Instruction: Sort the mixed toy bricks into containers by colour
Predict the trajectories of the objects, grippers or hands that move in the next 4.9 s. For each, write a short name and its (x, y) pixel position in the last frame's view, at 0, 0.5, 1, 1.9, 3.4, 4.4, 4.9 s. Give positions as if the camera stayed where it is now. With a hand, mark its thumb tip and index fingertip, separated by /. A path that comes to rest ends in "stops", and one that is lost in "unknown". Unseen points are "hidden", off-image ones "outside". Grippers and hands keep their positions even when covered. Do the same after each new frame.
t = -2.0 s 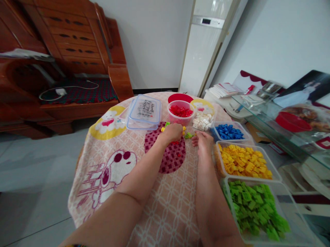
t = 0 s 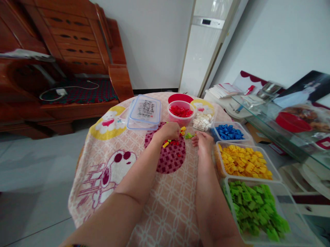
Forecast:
red toy brick: (175, 143) (175, 143) (175, 143) (176, 142) (184, 114) hidden hidden
left hand: (175, 137)/(176, 138) (180, 117)/(180, 116) (181, 119)/(182, 115) (177, 142)/(179, 142) (184, 120)/(186, 111) (173, 143)/(178, 143) (176, 137)/(180, 139)

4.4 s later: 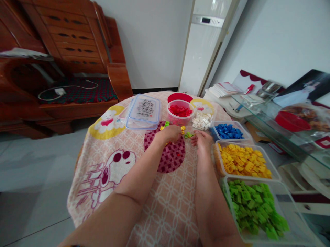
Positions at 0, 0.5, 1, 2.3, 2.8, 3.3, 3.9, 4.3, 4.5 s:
left hand: (172, 142)/(177, 142) (176, 136)/(180, 138) (182, 118)/(183, 114) (184, 135)/(184, 134) (187, 136)/(185, 135) (178, 136)/(183, 136) (175, 135)/(179, 134) (175, 133)/(179, 134) (177, 133)/(180, 132)

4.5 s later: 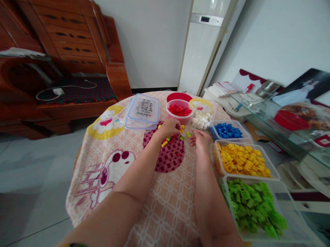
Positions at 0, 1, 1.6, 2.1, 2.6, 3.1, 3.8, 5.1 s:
left hand: (176, 132)/(180, 131) (180, 120)/(181, 117) (171, 111)/(172, 110) (178, 125)/(178, 126) (179, 128)/(179, 128) (178, 116)/(179, 117) (163, 111)/(165, 114) (164, 135)/(164, 134)
right hand: (193, 131)/(191, 131) (192, 131)/(191, 131) (180, 134)/(177, 134) (191, 132)/(187, 131) (190, 131)/(186, 130) stops

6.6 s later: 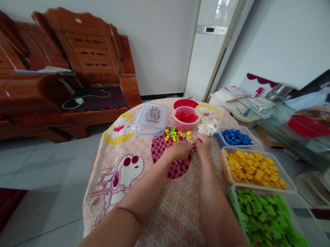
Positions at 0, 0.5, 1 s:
small red toy brick: (188, 157) (185, 129) (182, 119)
left hand: (185, 161)/(187, 161) (186, 130)/(186, 131) (182, 119)/(181, 116)

